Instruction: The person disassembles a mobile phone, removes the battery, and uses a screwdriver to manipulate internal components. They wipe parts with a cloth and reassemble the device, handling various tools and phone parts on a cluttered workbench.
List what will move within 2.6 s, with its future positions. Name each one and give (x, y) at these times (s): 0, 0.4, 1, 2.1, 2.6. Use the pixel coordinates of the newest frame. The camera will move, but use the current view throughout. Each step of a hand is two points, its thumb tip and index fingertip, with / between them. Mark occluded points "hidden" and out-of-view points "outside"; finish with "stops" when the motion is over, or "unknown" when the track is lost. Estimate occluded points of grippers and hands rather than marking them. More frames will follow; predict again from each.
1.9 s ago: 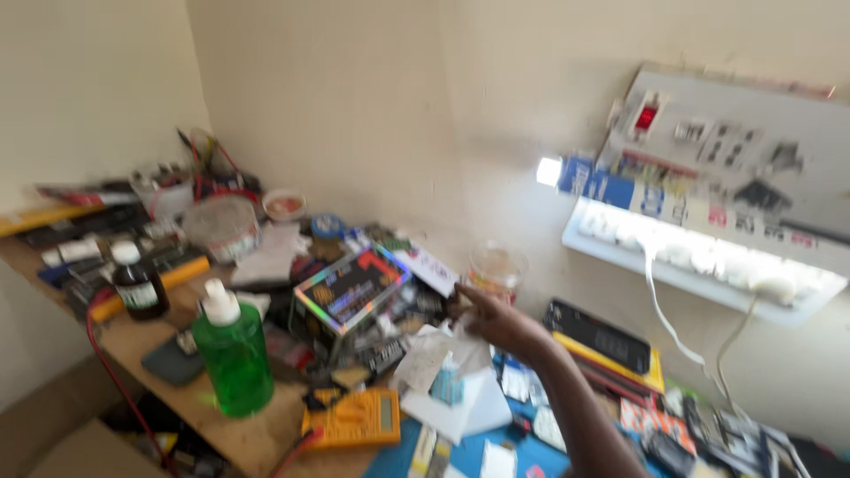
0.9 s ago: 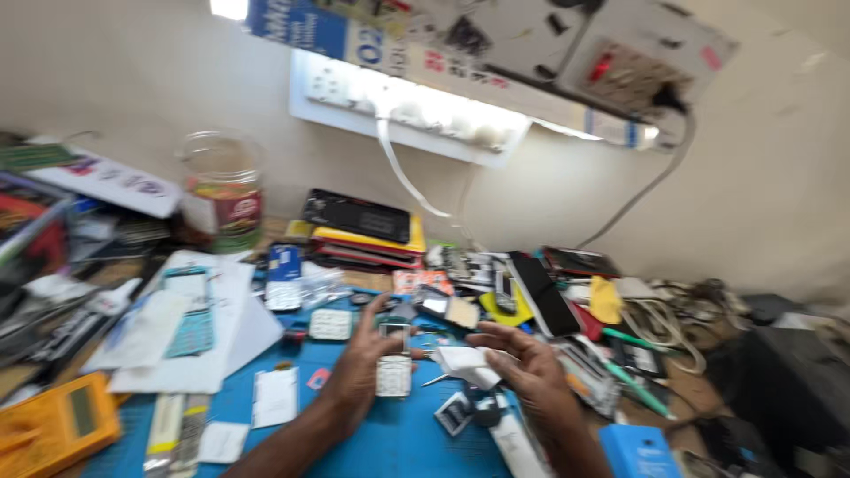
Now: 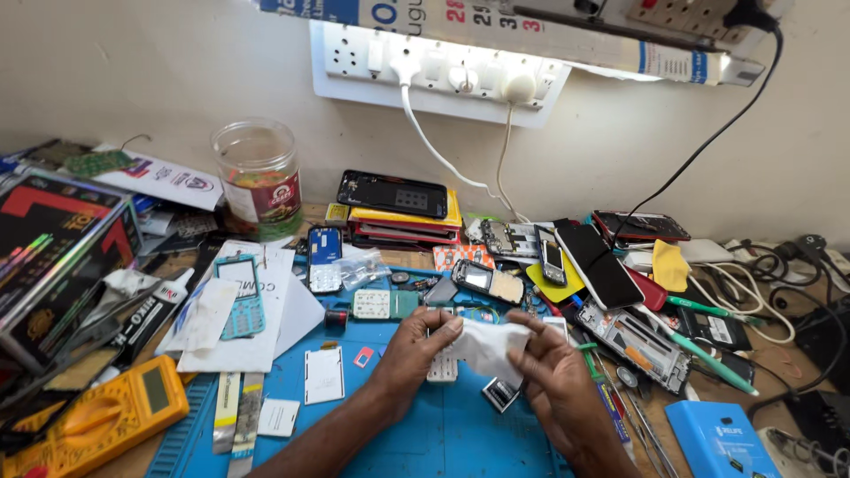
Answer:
white tissue: (489, 348) (515, 349) (477, 342) (507, 326) (471, 317)
phone circuit board with screen and keypad: (442, 358) (444, 348) (458, 358) (460, 352) (455, 352)
left hand: (460, 324)/(460, 338) (444, 314)/(454, 308) (464, 357)/(470, 310) (458, 357)/(462, 310) (457, 347)/(463, 303)
right hand: (516, 361)/(516, 323) (535, 345)/(533, 346) (468, 342)/(475, 305) (515, 311)/(511, 295) (473, 379)/(458, 329)

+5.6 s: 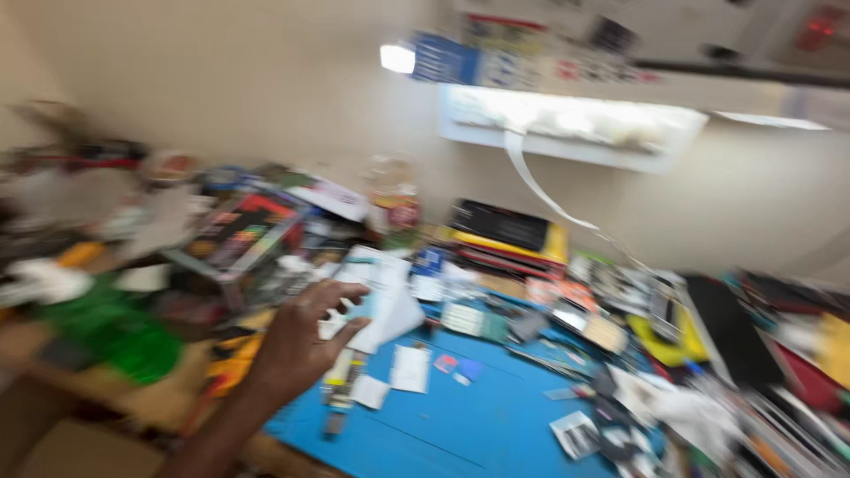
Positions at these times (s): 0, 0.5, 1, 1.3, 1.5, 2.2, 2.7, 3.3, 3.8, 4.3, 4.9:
phone circuit board with screen and keypad: hidden outside outside outside outside (643, 441) (571, 405) (613, 421) (578, 376) (595, 397) (607, 414)
black phone housing: (616, 425) (616, 425) (639, 441) (579, 416) (542, 388) (553, 383) (554, 384) (559, 417) (542, 408) (558, 421) (566, 433)
metal tweezers: hidden hidden outside outside outside outside outside outside outside outside (747, 437)
left hand: (363, 322)/(362, 291) (517, 344)/(526, 317) (660, 443)/(630, 370) (599, 383)/(610, 356) (558, 370)/(578, 342) (524, 331)/(568, 328) (512, 344)/(572, 341) (592, 394)/(609, 373) (557, 352)/(579, 346) (575, 370)/(594, 359) (588, 388)/(606, 373)

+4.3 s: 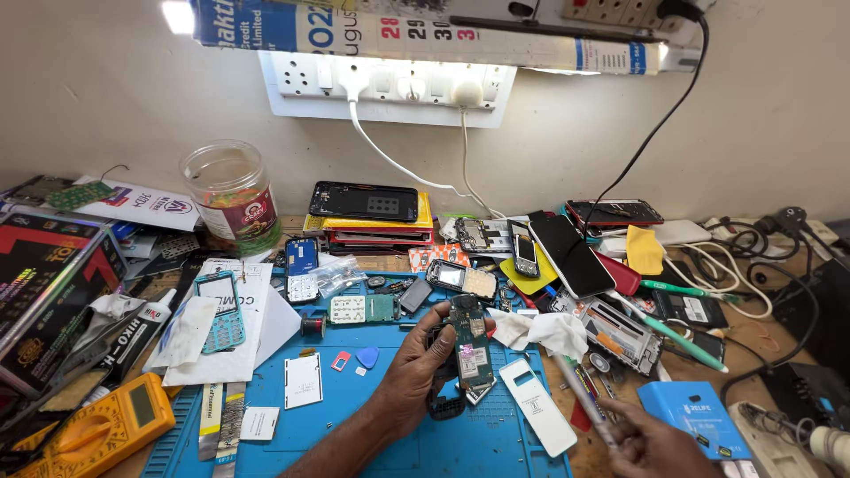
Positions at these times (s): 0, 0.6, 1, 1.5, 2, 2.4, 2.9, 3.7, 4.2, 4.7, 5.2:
phone circuit board with screen and keypad: (471, 345) (484, 356) (486, 358) (488, 358) (484, 340) (484, 343) (482, 341) (482, 336) (487, 338) (488, 340) (478, 346)
black phone housing: (446, 376) (455, 384) (456, 386) (457, 387) (452, 377) (452, 378) (452, 382) (455, 386) (457, 387) (459, 390) (449, 383)
metal tweezers: (587, 401) (582, 344) (563, 345) (565, 351) (548, 415) (544, 417) (523, 408) (518, 404) (529, 408) (535, 410) (616, 392)
left hand: (450, 327)/(465, 311) (464, 340)/(477, 319) (466, 344)/(474, 319) (472, 346)/(482, 320) (477, 355)/(474, 310) (481, 358)/(476, 317) (480, 355)/(472, 322) (476, 351)/(472, 321) (479, 355)/(475, 321) (477, 356)/(471, 319) (459, 339)/(464, 298)
right hand: (615, 449)/(607, 400) (554, 353)/(553, 338) (539, 355)/(541, 342) (543, 359)/(543, 349) (518, 406)/(527, 390) (506, 405)/(517, 385) (491, 405)/(499, 383) (489, 388)/(492, 367) (497, 384)/(506, 367) (503, 380)/(513, 360) (587, 366)/(567, 358)

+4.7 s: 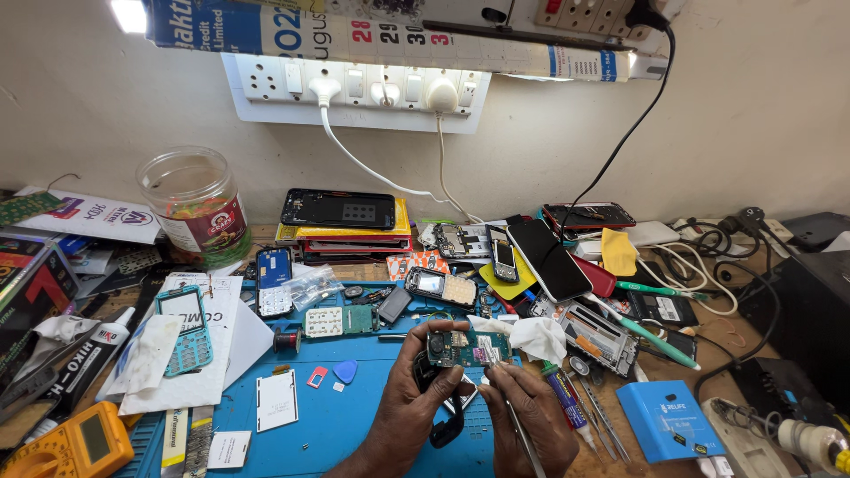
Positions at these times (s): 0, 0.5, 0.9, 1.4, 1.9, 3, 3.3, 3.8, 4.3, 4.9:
phone circuit board with screen and keypad: (469, 349) (459, 355) (461, 365) (464, 368) (463, 372) (462, 353) (462, 349) (437, 354) stops
black phone housing: (441, 398) (428, 395) (427, 396) (429, 400) (426, 400) (430, 383) (418, 379) (425, 369) (429, 367) (426, 361)
metal tweezers: (518, 425) (598, 401) (554, 375) (545, 388) (542, 394) (597, 422) stops
left hand: (458, 366)/(452, 327) (440, 349)/(444, 306) (444, 350)/(462, 315) (449, 353)/(471, 333) (463, 370)/(468, 332) (461, 367)/(458, 318) (398, 324)/(433, 312) (380, 325)/(411, 301) stops
right hand: (485, 389)/(494, 369) (567, 372)/(548, 363) (531, 364)/(508, 360) (507, 390)/(501, 375) (503, 398)/(499, 383) (466, 372)/(467, 365) (470, 369)/(469, 356) (453, 379)/(452, 360) (445, 381)/(439, 362) (434, 391)/(430, 357)

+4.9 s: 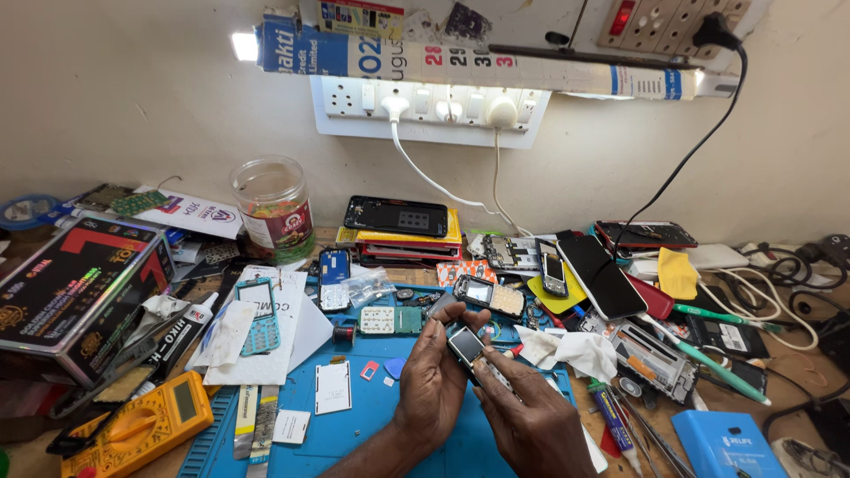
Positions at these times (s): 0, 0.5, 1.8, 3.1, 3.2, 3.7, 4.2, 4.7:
phone circuit board with screen and keypad: (478, 360) (477, 362) (488, 363) (459, 374) stops
metal tweezers: (648, 436) (648, 436) (648, 436) (657, 408) (653, 421) (622, 395) (549, 387) (541, 402)
left hand: (432, 325)/(461, 306) (456, 332)/(458, 303) (461, 326)/(479, 309) (436, 324)/(474, 311) (435, 322)/(474, 310) (439, 324)/(477, 315) (436, 326)/(473, 316) (436, 327)/(470, 317)
right hand: (479, 396)/(477, 362) (506, 379)/(506, 350) (514, 384)/(518, 354) (682, 445)/(672, 415) (674, 444)/(666, 417) (633, 400)/(640, 382) (537, 389)/(563, 381) (521, 400)/(548, 390)

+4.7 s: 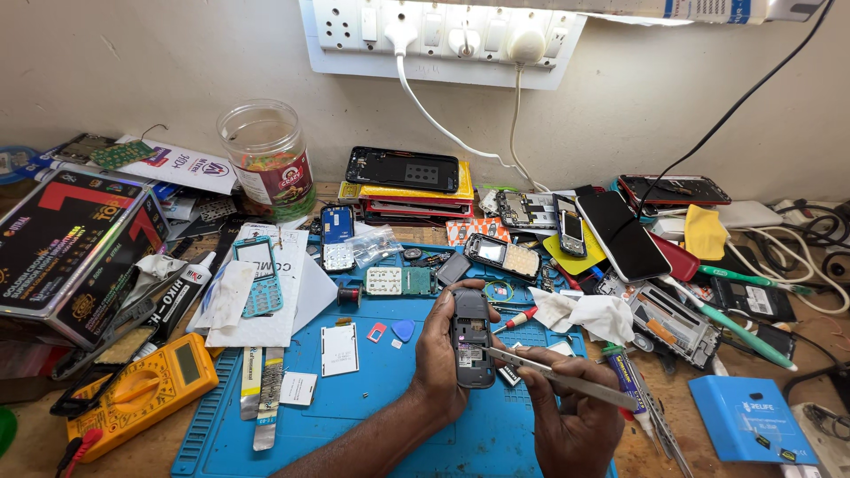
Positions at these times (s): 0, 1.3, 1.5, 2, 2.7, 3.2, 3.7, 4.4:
phone circuit board with screen and keypad: (473, 344) (479, 346) (484, 344) (485, 341) (493, 343) (513, 321) (502, 331) (518, 331)
black phone housing: (473, 339) (479, 341) (486, 340) (485, 335) (494, 338) (514, 314) (501, 331) (518, 331)
metal tweezers: (560, 378) (560, 357) (563, 355) (603, 375) (540, 336) (570, 337) (557, 368) (574, 336)
left hand: (443, 294)/(479, 284) (455, 294)/(493, 286) (467, 297)/(498, 293) (478, 299)/(498, 287) (482, 302)/(505, 285) (506, 326)/(515, 319) (472, 301)/(496, 280) (521, 346)/(523, 317)
right hand: (533, 370)/(563, 360) (550, 355)/(569, 346) (554, 354)/(574, 348) (589, 356)/(581, 343) (498, 336)/(508, 312) (518, 357)/(525, 325) (515, 357)/(527, 330) (534, 350)/(534, 348)

